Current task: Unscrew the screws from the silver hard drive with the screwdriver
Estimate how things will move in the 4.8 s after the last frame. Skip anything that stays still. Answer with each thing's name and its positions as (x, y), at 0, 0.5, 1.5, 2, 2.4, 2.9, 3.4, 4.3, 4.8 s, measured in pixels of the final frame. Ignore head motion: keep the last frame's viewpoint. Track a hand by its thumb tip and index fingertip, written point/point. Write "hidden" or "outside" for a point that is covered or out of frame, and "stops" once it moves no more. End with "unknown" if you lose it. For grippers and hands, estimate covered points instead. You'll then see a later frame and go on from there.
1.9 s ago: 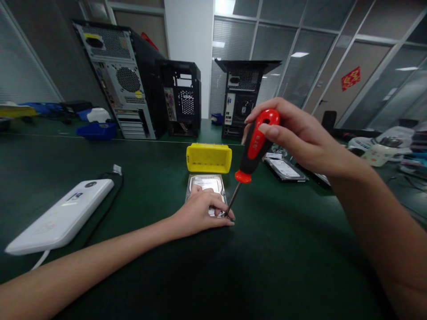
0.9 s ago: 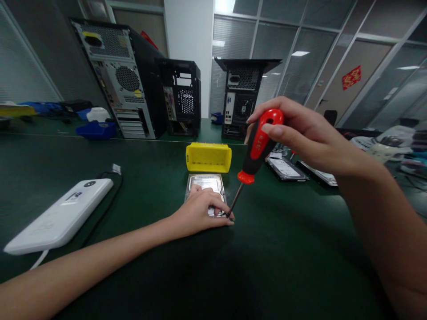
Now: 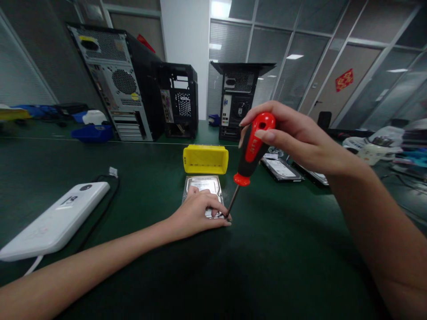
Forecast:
right hand: (259, 134)/(241, 126) (252, 132)/(246, 129) (254, 131)/(238, 124) (252, 145)/(234, 119) (242, 152)/(239, 130) (256, 134)/(237, 121) (253, 134)/(234, 114) (254, 136)/(232, 104) (249, 139)/(238, 121)

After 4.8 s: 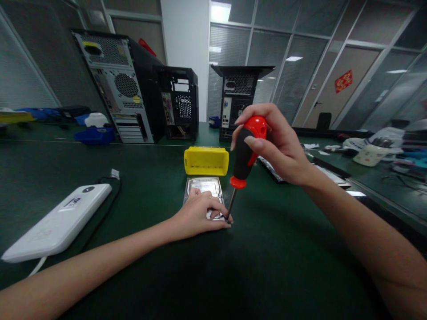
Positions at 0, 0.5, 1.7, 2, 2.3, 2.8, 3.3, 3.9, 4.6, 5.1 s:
right hand: (248, 142)/(238, 125) (255, 135)/(236, 121) (254, 137)/(240, 128) (248, 145)/(235, 128) (260, 134)/(239, 117) (254, 134)/(235, 122) (252, 136)/(235, 123) (258, 136)/(237, 120) (257, 139)/(237, 123) (259, 134)/(231, 111)

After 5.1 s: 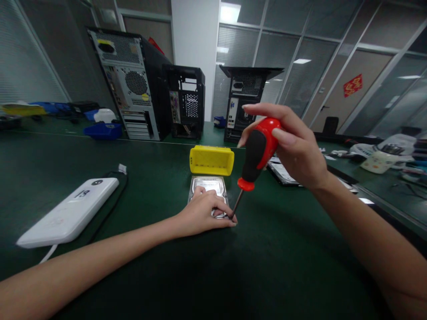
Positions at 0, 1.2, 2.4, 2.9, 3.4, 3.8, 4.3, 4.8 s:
right hand: (273, 135)/(246, 111) (262, 140)/(241, 118) (259, 139)/(245, 126) (263, 135)/(253, 126) (258, 142)/(250, 133) (258, 141)/(251, 128) (256, 141)/(249, 126) (259, 143)/(249, 126)

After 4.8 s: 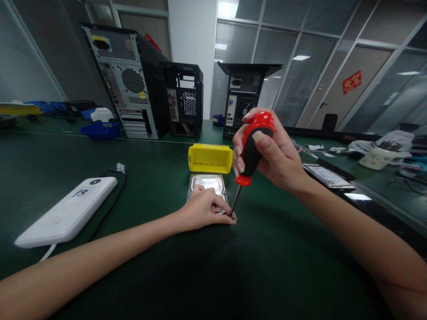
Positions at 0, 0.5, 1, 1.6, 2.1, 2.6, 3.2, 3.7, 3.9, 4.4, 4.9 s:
right hand: (256, 139)/(247, 122) (258, 139)/(248, 122) (255, 139)/(247, 123) (253, 140)/(246, 123) (252, 139)/(245, 123) (251, 141)/(245, 122) (256, 131)/(239, 119) (242, 143)/(245, 121) (246, 144)/(240, 116) (248, 139)/(239, 119) (252, 131)/(238, 116)

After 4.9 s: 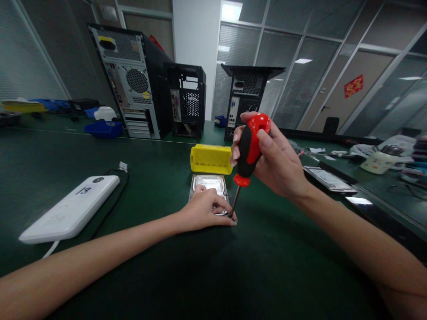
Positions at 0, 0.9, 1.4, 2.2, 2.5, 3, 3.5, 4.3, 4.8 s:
right hand: (258, 133)/(243, 118) (257, 133)/(243, 116) (258, 132)/(242, 116) (259, 135)/(243, 115) (256, 140)/(246, 120) (254, 141)/(248, 118) (260, 136)/(248, 116) (252, 140)/(248, 120) (250, 144)/(247, 123)

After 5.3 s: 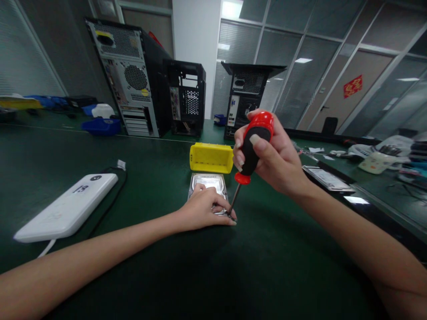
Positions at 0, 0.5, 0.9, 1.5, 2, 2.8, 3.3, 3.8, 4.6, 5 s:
right hand: (253, 141)/(250, 118) (253, 142)/(249, 118) (255, 142)/(251, 118) (258, 139)/(254, 116) (257, 141)/(251, 117) (256, 141)/(250, 117) (254, 141)/(248, 118) (249, 141)/(249, 117) (249, 141)/(247, 120) (279, 120)/(251, 118)

